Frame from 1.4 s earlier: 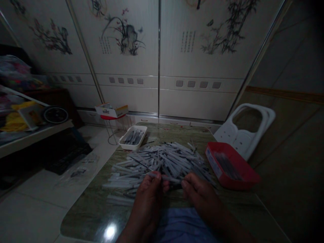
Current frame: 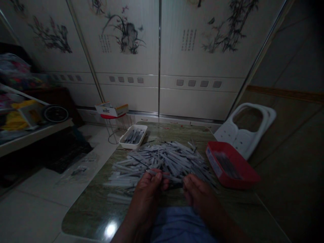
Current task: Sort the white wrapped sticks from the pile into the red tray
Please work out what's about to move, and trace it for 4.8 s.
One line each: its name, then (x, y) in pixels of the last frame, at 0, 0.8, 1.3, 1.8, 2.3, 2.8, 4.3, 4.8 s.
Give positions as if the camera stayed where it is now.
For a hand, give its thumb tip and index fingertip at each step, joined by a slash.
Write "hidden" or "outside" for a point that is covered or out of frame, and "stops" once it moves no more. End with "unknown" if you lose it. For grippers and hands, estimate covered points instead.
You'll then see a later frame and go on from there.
white wrapped stick: (172, 178) (172, 179) (189, 173) (186, 174) (187, 173) (187, 173) (171, 186) (171, 187)
left hand: (162, 173)/(160, 173) (163, 174)/(163, 174) (131, 172)/(130, 169) (139, 199)/(142, 199) (144, 198)/(147, 198) (153, 184)/(150, 186) (156, 172)/(157, 173) (159, 173)/(160, 175)
right hand: (186, 177)/(186, 194) (185, 177)/(183, 186) (199, 171)/(199, 181) (198, 171)/(198, 180) (197, 170)/(198, 179) (197, 171)/(198, 179) (177, 193)/(172, 187) (178, 196)/(170, 190)

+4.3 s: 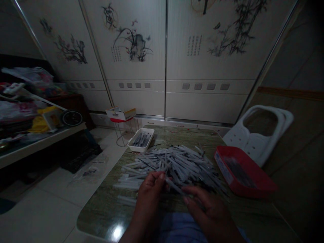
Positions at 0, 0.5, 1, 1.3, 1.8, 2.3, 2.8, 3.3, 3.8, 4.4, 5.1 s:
white wrapped stick: (179, 190) (180, 191) (180, 189) (205, 186) (238, 169) (244, 166) hidden hidden hidden hidden hidden
left hand: (164, 175)/(165, 177) (167, 176)/(168, 178) (167, 174)/(166, 174) (166, 171)/(161, 164) (162, 170)/(160, 168) (158, 169)/(156, 167) (151, 170)/(149, 169) (154, 181)/(154, 181) (157, 197)/(161, 198) (163, 190)/(164, 190) (185, 189)/(187, 188)
right hand: (186, 198)/(181, 192) (187, 201)/(179, 194) (187, 198)/(181, 190) (209, 181)/(206, 181) (243, 173)/(237, 168) (250, 170)/(245, 165) (197, 191)/(192, 194) (191, 199)/(187, 199) (193, 199)/(191, 202) (195, 200)/(194, 203) (195, 192)/(194, 195)

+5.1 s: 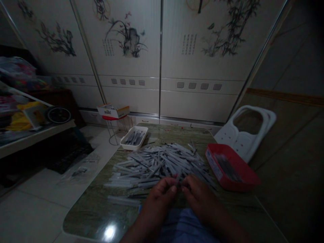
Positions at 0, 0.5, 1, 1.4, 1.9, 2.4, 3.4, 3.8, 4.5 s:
white wrapped stick: (177, 180) (160, 181) (153, 177) (161, 180) (179, 184) (162, 173) (172, 180) stops
left hand: (176, 186)/(178, 184) (159, 172)/(158, 170) (147, 172)/(146, 170) (157, 174)/(155, 173) (169, 180)/(170, 179) (156, 174)/(157, 172) (165, 177)/(165, 177) stops
right hand: (186, 188)/(185, 192) (186, 184)/(187, 192) (187, 198)/(192, 208) (186, 194)/(187, 203) (191, 184)/(188, 183) (190, 193)/(186, 194) (185, 187)/(183, 186) (185, 189)/(183, 189) (184, 189)/(182, 186)

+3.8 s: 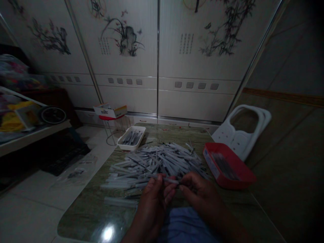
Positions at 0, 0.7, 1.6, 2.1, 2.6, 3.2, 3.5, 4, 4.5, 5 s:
white wrapped stick: (171, 181) (170, 181) (172, 180) (172, 181) (172, 181) (173, 183) (172, 181) (174, 181) (183, 177) (185, 176)
left hand: (163, 177)/(164, 177) (164, 177)/(164, 178) (163, 176)/(164, 177) (164, 176)/(165, 177) (165, 176)/(165, 177) (165, 177)/(166, 179) (165, 177)/(166, 178) (166, 178)/(168, 177) (147, 173)/(145, 171) (151, 203)/(154, 206)
right hand: (182, 188)/(181, 188) (182, 189)/(179, 186) (183, 179)/(180, 190) (183, 179)/(183, 192) (182, 180)/(182, 190) (183, 183)/(184, 197) (184, 180)/(183, 197) (182, 178)/(181, 193) (195, 172)/(195, 183) (196, 171)/(199, 184)

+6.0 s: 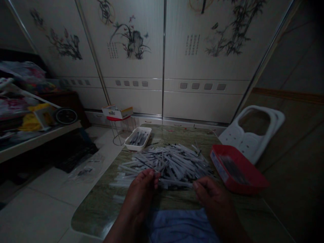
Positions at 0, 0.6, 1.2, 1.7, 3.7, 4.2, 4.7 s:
white wrapped stick: (178, 183) (178, 182) (176, 189) (176, 191) (225, 161) hidden hidden
left hand: (155, 173)/(154, 172) (160, 174)/(157, 175) (163, 175)/(165, 175) (165, 176)/(165, 175) unknown
right hand: (195, 182)/(196, 194) (194, 183)/(194, 193) (183, 196)/(180, 194) (181, 196)/(178, 200) (221, 156)/(220, 153) (221, 153)/(220, 149) (246, 162)/(241, 157)

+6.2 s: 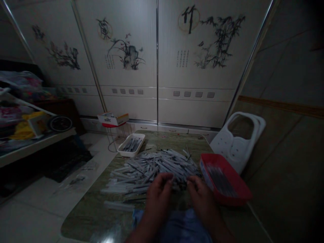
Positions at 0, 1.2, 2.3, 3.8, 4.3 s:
left hand: (170, 182)/(172, 178) (139, 176)/(139, 174) (143, 187)/(147, 181) (163, 197)/(165, 199) (160, 189)/(163, 187)
right hand: (190, 183)/(185, 181) (182, 189)/(181, 190) (172, 199)/(168, 200) (185, 189)/(182, 189) (179, 193)/(178, 200)

